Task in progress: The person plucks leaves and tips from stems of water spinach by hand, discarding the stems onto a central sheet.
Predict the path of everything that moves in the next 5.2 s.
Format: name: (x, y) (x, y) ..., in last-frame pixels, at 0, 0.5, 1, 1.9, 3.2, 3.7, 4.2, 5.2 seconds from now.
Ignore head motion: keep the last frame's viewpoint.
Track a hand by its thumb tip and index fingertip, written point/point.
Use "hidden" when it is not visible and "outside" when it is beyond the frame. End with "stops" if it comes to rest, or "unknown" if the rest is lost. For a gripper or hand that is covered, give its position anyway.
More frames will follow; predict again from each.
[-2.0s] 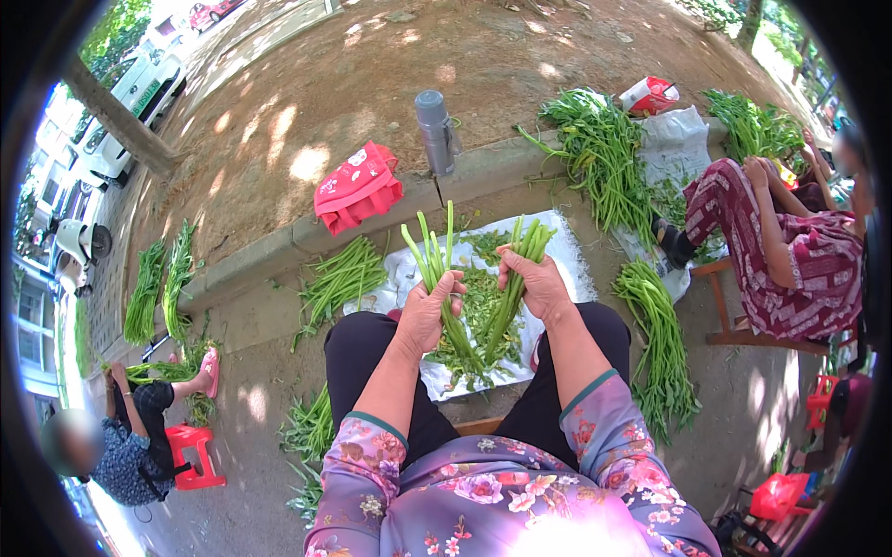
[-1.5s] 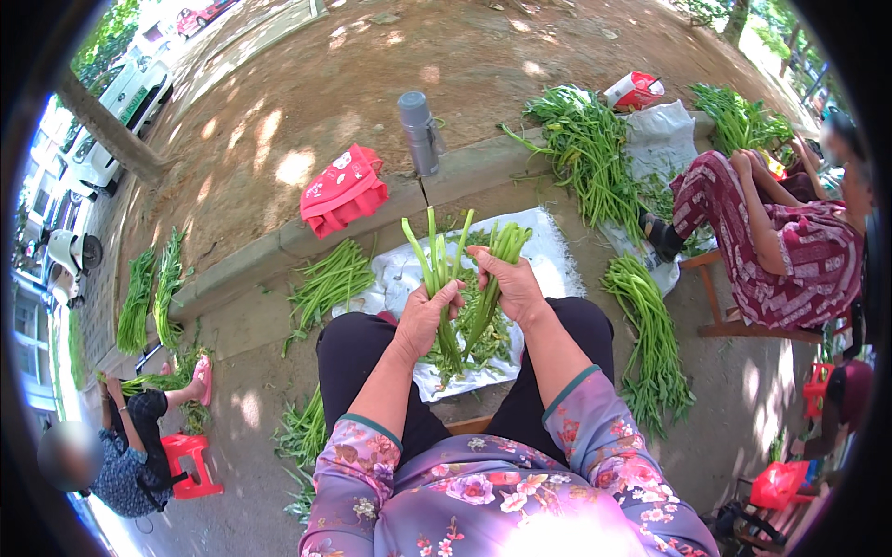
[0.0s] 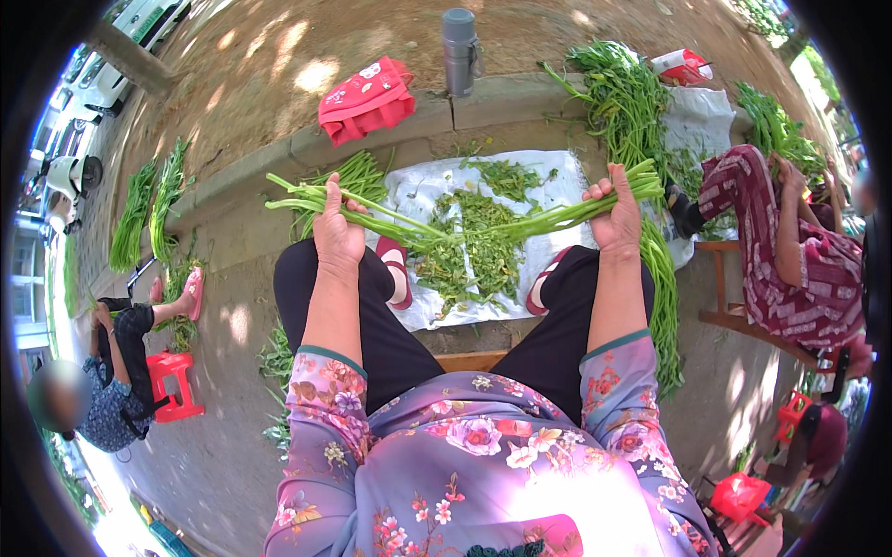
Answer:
thick bunch of water spinach stems: (569, 216) (504, 239) (496, 240) (494, 238) (533, 225) (532, 230) (499, 234) (540, 232)
small handful of water spinach stems: (351, 213) (421, 216) (450, 221) (451, 221) (390, 217) (403, 219) (448, 218) (425, 208)
left hand: (334, 183)/(339, 175) (452, 207)/(448, 200) (481, 220)/(482, 216) (467, 205)/(478, 201) (406, 194)/(407, 190) (432, 205)/(432, 201) (480, 213)/(479, 211) (438, 197)/(446, 197)
right hand: (616, 167)/(607, 168) (490, 204)/(484, 203) (491, 202)/(481, 203) (470, 220)/(468, 213) (540, 189)/(535, 185) (532, 189)/(533, 185) (495, 200)/(488, 193) (541, 186)/(538, 185)

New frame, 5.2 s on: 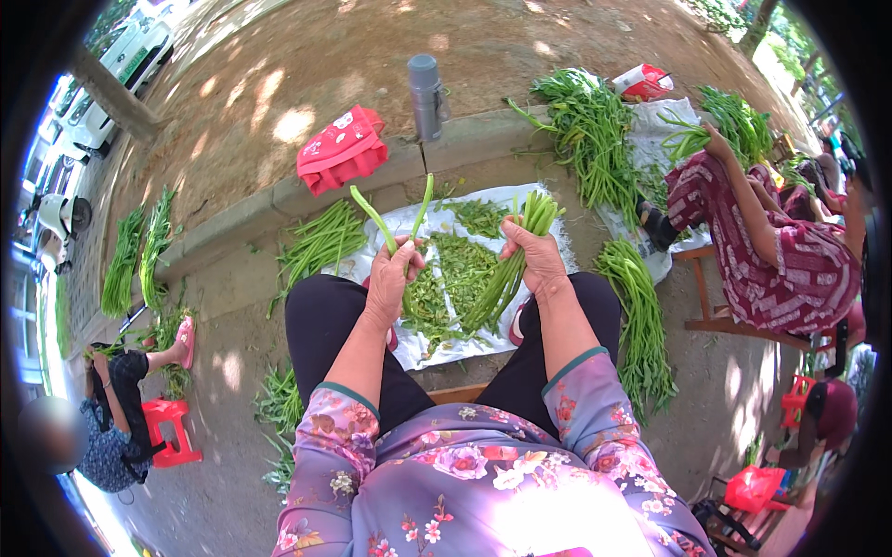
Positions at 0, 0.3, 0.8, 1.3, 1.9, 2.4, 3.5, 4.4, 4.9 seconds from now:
thick bunch of water spinach stems: (510, 267) (491, 271) (477, 271) (474, 271) (490, 265) (478, 275) (488, 271) (487, 287) (518, 286)
small handful of water spinach stems: (400, 255) (419, 256) (435, 261) (433, 261) (399, 254) (438, 264) hidden hidden hidden
left hand: (411, 244)/(419, 242) (431, 248)/(441, 249) (452, 256)/(461, 260) (450, 258)/(457, 269) (418, 248)/(426, 250) (440, 277)/(447, 271) (427, 254)/(474, 296) (372, 267)/(416, 319) (411, 311)/(416, 318)
right hand: (507, 224)/(505, 223) (489, 230)/(481, 228) (478, 231)/(467, 224) (478, 232)/(467, 216) (502, 222)/(495, 223) (473, 247)/(461, 241) (522, 216)/(515, 216) (571, 213)/(559, 212) (597, 215)/(578, 205)

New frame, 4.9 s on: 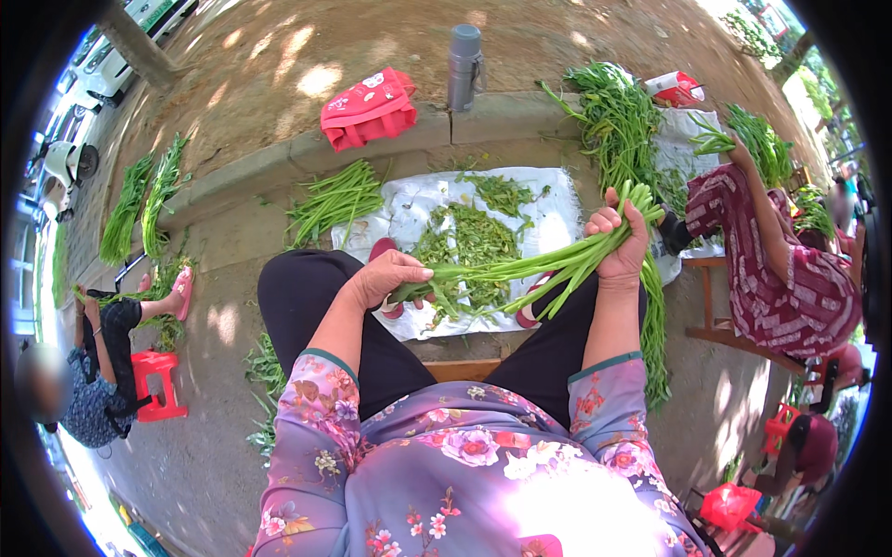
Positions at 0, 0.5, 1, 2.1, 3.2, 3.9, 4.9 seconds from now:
thick bunch of water spinach stems: (544, 262) (559, 263) (566, 263) (472, 230) (340, 207) (327, 205) (331, 193)
left hand: (430, 274)/(433, 283) (437, 270)/(436, 276) (450, 279)/(446, 267) (495, 224)/(497, 225) (285, 181)/(299, 183) (277, 181)/(291, 186) (295, 167)/(306, 171)
right hand: (628, 203)/(611, 191) (636, 207)/(619, 196) (601, 202)/(587, 203) (494, 190)/(488, 185) (443, 265)/(440, 252) (445, 264)/(444, 263) (482, 249)/(485, 249)

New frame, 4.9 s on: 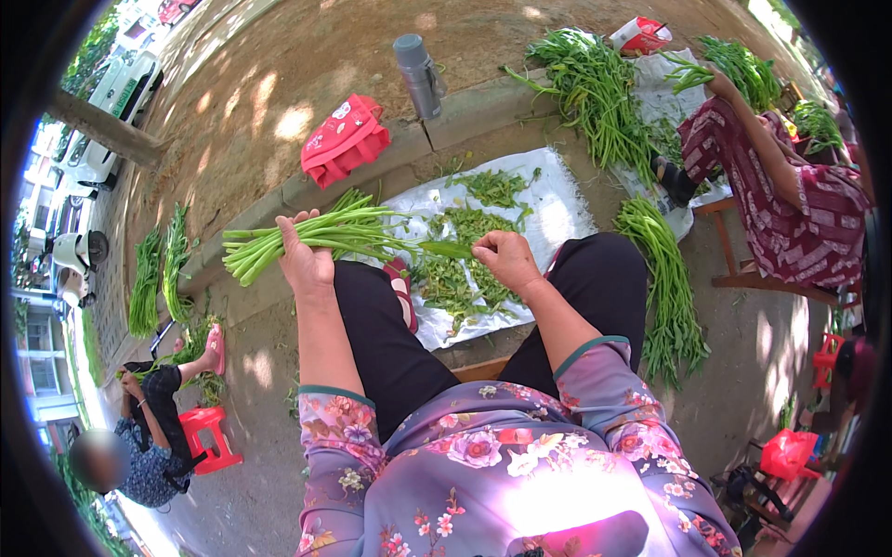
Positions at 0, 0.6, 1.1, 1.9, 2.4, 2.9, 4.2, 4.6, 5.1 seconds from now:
right hand: (475, 251)/(478, 250) (470, 249)/(471, 258) (483, 258)/(479, 253) (448, 265)/(450, 262) (458, 261)/(458, 267) (470, 257)/(470, 262) (460, 268)/(464, 269) (461, 264)/(465, 247) (442, 262)/(442, 257)

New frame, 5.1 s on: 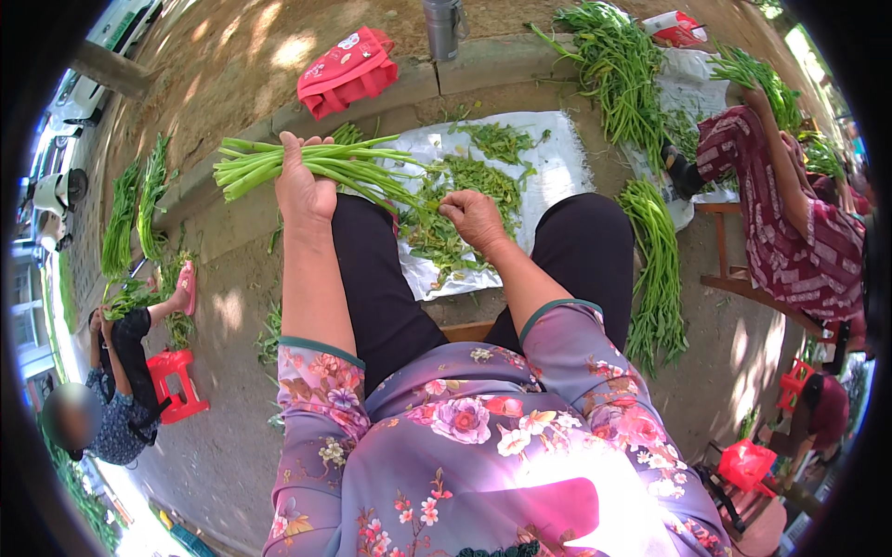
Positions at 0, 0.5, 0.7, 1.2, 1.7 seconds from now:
right hand: (442, 210)/(442, 204) (459, 198)/(455, 201) (474, 202)/(467, 196) (473, 210)/(464, 204) (448, 201)/(448, 189)

